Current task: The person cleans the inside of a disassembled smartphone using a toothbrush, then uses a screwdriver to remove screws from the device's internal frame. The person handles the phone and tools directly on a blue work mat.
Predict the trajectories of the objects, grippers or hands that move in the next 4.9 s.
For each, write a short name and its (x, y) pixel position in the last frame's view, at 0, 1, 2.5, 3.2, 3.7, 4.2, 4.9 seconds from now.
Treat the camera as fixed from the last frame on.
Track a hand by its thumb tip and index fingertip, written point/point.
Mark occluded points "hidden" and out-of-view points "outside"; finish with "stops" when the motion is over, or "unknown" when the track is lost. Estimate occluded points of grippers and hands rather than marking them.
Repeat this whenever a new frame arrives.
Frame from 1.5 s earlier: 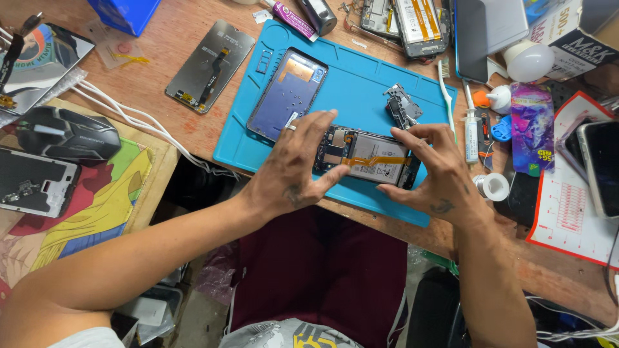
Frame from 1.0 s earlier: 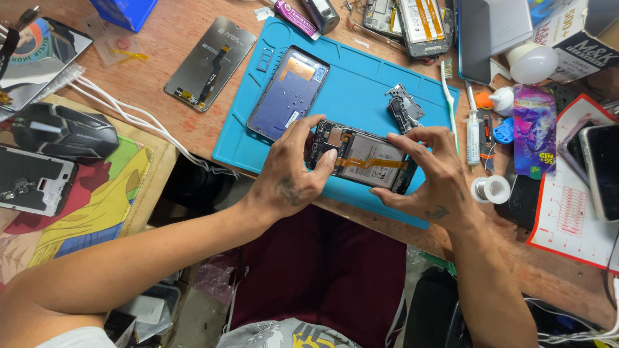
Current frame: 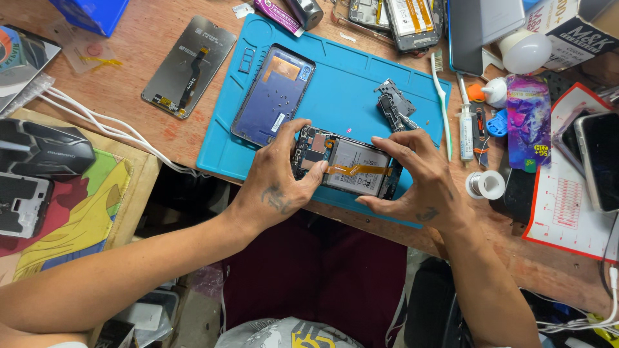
opened smartphone body with battery and orange flex cable: (349, 163) (349, 157) (363, 148) (386, 124) (357, 141) (350, 144) (348, 138)
left hand: (321, 165)/(306, 125) (322, 158)/(311, 115) (299, 147)/(314, 91) (356, 188)/(358, 150) (351, 177)/(343, 167) (349, 172)/(338, 159) (338, 150)/(316, 145)
right hand: (361, 203)/(376, 140) (359, 194)/(380, 135) (384, 198)/(395, 129) (448, 152)/(388, 146) (409, 173)/(362, 157) (348, 193)/(374, 131) (372, 180)/(382, 131)

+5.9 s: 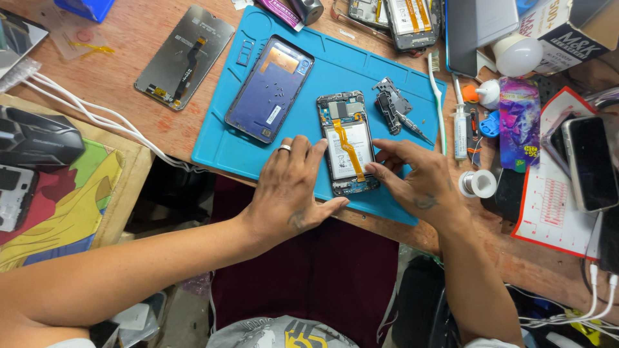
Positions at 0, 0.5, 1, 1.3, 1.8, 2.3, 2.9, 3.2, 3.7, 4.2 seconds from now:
small black plastic speaker cover: (388, 112) (388, 112) (388, 113) (385, 129) (375, 165) (352, 170) (354, 169) (356, 168) stops
left hand: (342, 204)/(320, 142) (343, 199)/(320, 149) (342, 199)/(320, 149) (342, 198)/(320, 148) (335, 189)/(324, 149) (339, 187)/(327, 163) (339, 187)/(339, 170) (342, 186)/(340, 172) (344, 183)/(343, 167) (345, 183)/(343, 165)
right hand: (369, 170)/(374, 141) (393, 133)/(406, 112) (390, 124)/(401, 112) (385, 135)/(394, 127) (380, 180)/(389, 165) (360, 188)/(361, 170) (363, 184)/(357, 158) (377, 182)/(375, 158) (377, 181)/(372, 169) (377, 147)/(376, 133)

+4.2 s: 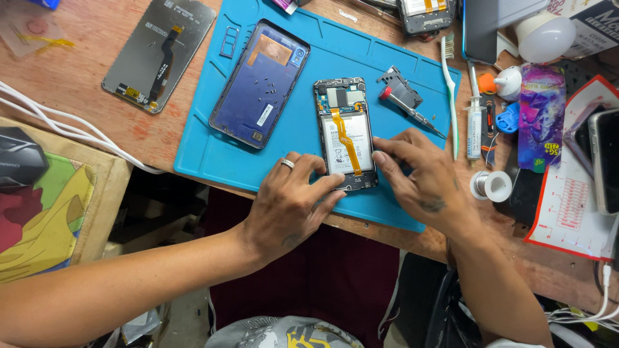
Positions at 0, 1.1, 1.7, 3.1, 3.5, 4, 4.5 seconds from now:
opened smartphone body with battery and orange flex cable: (345, 134) (340, 125) (367, 112) (362, 116) (368, 110) (356, 101) (357, 109)
small black plastic speaker cover: (356, 181) (358, 176) (354, 180) (348, 177) (346, 173) (346, 168) (351, 172)
left hand: (339, 197)/(337, 178) (335, 197)/(335, 178) (341, 193)/(321, 192) (331, 185)/(322, 188) (331, 183)/(325, 183) (330, 178)/(313, 185) (332, 178)/(314, 187)
right hand: (375, 155)/(374, 138) (377, 155)/(369, 128) (390, 182)/(387, 138) (370, 185)/(372, 139) (377, 179)/(373, 135) (370, 174)/(367, 127) (380, 164)/(371, 139)

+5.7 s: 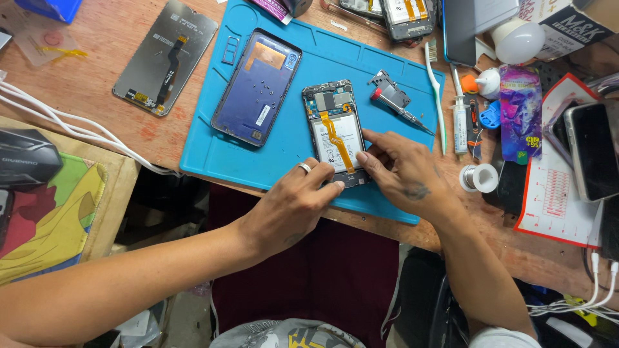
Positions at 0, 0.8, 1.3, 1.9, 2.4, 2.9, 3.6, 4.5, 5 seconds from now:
silver precision screwdriver with red cap: (401, 112) (392, 114) (438, 96) (319, 84) (308, 87) (328, 90) (341, 99) (347, 102) (371, 95)
left hand: (321, 201)/(339, 184) (333, 174)/(327, 172) (270, 141)/(263, 141) (276, 168)/(274, 155) (278, 164)/(269, 161) (282, 131)/(272, 121) (291, 124)/(281, 114) (292, 122)/(287, 117) (311, 150)/(304, 125)
right hand: (360, 155)/(360, 129) (395, 121)/(402, 108) (419, 102)/(444, 102) (321, 86)/(348, 49) (310, 92)/(329, 64) (326, 94)/(352, 65) (334, 103)/(364, 70) (339, 111)/(377, 67) (360, 100)/(403, 63)

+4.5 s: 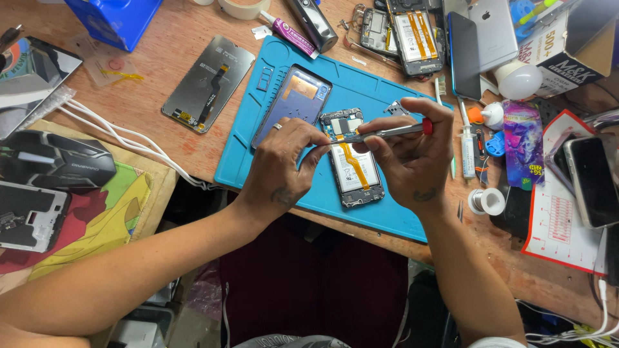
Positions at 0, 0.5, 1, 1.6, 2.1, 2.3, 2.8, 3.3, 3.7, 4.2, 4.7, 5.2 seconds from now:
silver precision screwdriver with red cap: (389, 133) (409, 127) (442, 156) (422, 174) (416, 181) (417, 181) (419, 178) (418, 184) (418, 184) (417, 179) (513, 136) (580, 134)
metal tweezers: (460, 211) (460, 211) (460, 211) hidden hidden hidden hidden hidden hidden hidden hidden (474, 269)
left hand: (328, 149)/(323, 145) (345, 174)/(342, 151) (348, 212)/(355, 197) (349, 212)/(358, 197) (347, 215)/(357, 199) (347, 215)/(358, 199) (350, 214)/(355, 203) (350, 214)/(357, 199) (350, 215)/(357, 199) (350, 214)/(358, 199) (393, 253)/(406, 240) (448, 254)/(470, 249)
right hand: (371, 140)/(405, 104) (389, 132)/(428, 102) (422, 158)/(458, 126) (404, 178)/(425, 144) (395, 188)/(418, 156) (396, 183)/(411, 166) (404, 172)/(419, 163) (385, 186)/(405, 170) (389, 182)/(412, 168) (394, 179)/(415, 171) (499, 131)/(533, 124) (594, 122)/outside

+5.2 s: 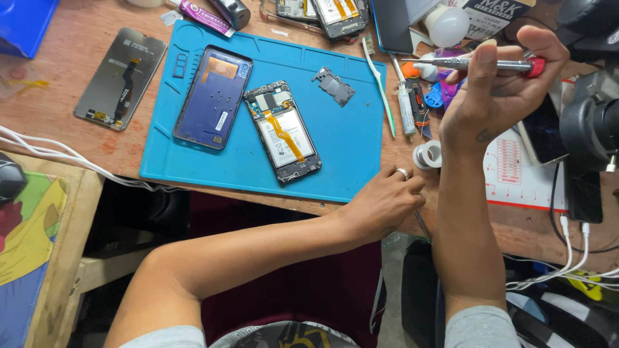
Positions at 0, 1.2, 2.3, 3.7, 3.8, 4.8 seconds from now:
silver precision screwdriver with red cap: (479, 64) (411, 81) (361, 110) (320, 117) (322, 115) (313, 131)
metal tweezers: (422, 222) (313, 53) (318, 56) stops
left hand: (395, 212)/(414, 203) (287, 48)/(284, 42) (270, 23)/(269, 27) (204, 98)/(204, 98) (219, 111)/(213, 110) (251, 138)/(248, 139)
right hand: (485, 48)/(518, 42) (403, 70)/(438, 57) (345, 104)/(371, 83) (310, 121)/(329, 86) (312, 118)/(332, 84) (309, 137)/(326, 104)

